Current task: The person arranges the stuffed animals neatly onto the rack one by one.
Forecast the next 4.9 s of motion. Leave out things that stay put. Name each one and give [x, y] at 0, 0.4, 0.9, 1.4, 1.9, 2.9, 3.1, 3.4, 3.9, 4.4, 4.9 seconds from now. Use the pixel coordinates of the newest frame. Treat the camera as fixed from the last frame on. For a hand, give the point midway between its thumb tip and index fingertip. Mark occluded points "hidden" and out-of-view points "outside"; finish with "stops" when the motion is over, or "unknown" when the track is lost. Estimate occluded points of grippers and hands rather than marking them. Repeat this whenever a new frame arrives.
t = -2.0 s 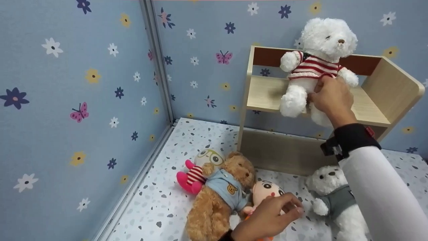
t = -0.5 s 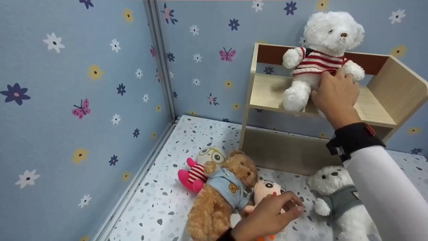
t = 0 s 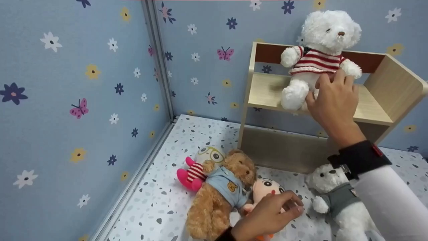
cartoon boy doll with orange shorts: [265, 191] [265, 191] [265, 191] [265, 191] [265, 191] [280, 202] stops
left hand: [297, 204] [297, 204] [293, 198] [276, 188] [268, 188] [263, 184] [263, 184] [264, 184] [264, 185] [263, 188] [263, 190]
right hand: [311, 87] [301, 106] [303, 152] [291, 177] [288, 189] [277, 187] [276, 187] [274, 188] stops

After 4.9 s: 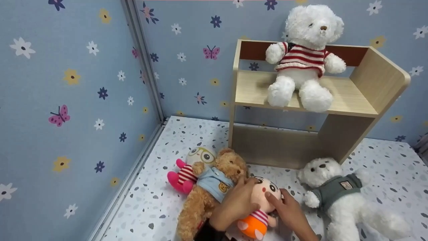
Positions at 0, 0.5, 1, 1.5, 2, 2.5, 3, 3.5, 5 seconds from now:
cartoon boy doll with orange shorts: [261, 207] [262, 207] [262, 207] [265, 207] [266, 207] [267, 205] [267, 203] [269, 200] [274, 197]
left hand: [254, 188] [254, 190] [255, 190] [259, 190] [260, 189] [259, 187] [260, 186] [260, 183] [260, 179]
right hand: [265, 187] [265, 188] [264, 189] [265, 188] [266, 187] [266, 186] [267, 185] [269, 183] [272, 180]

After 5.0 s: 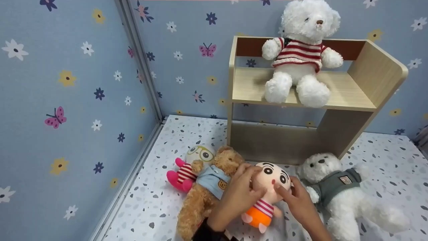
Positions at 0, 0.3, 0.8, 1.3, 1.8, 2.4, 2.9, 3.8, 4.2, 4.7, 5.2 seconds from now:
cartoon boy doll with orange shorts: [267, 194] [267, 194] [267, 193] [268, 192] [268, 192] [269, 191] [271, 189] [273, 189] stops
left hand: [259, 176] [259, 175] [257, 173] [255, 171] [256, 171] [256, 170] [256, 167] stops
right hand: [271, 176] [271, 176] [272, 176] [272, 174] [273, 174] [274, 173] [276, 173] [280, 172] [281, 172] stops

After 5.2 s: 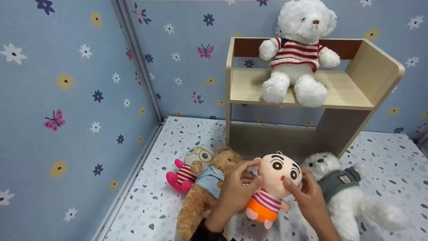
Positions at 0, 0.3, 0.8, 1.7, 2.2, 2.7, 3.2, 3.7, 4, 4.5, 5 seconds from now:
cartoon boy doll with orange shorts: [275, 187] [276, 187] [277, 187] [280, 186] [282, 185] [282, 185] [284, 185] [289, 184] [293, 182] [298, 179] [302, 178]
left hand: [257, 166] [256, 167] [258, 166] [259, 167] [260, 168] [261, 169] [262, 169] [266, 172] [268, 174] stops
right hand: [282, 170] [282, 169] [284, 169] [287, 169] [290, 168] [291, 167] [293, 166] [299, 166] [303, 164] [309, 162] [313, 162]

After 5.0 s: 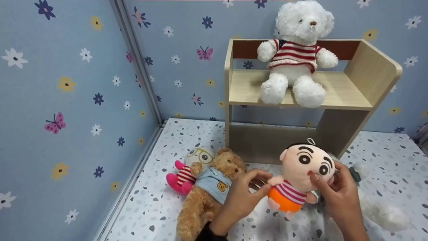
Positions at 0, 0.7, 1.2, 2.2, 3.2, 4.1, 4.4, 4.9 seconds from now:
cartoon boy doll with orange shorts: [301, 179] [307, 175] [314, 173] [344, 148] [377, 116] [376, 96] [375, 92] [371, 87]
left hand: [268, 177] [268, 181] [272, 186] [274, 208] [273, 216] stops
right hand: [312, 162] [319, 161] [326, 160] [363, 138] [396, 113] [402, 94] [399, 90] [394, 80]

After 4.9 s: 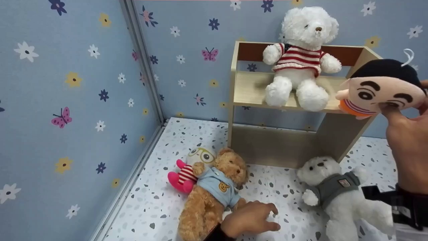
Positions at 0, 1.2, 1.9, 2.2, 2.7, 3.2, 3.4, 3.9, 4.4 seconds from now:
cartoon boy doll with orange shorts: [374, 92] [370, 80] [368, 75] [367, 73] [366, 73] [364, 71] [362, 69] [359, 67] [357, 64]
right hand: [396, 87] [385, 68] [383, 61] [385, 59] [382, 58] [379, 53] [379, 53] [376, 50] [373, 47]

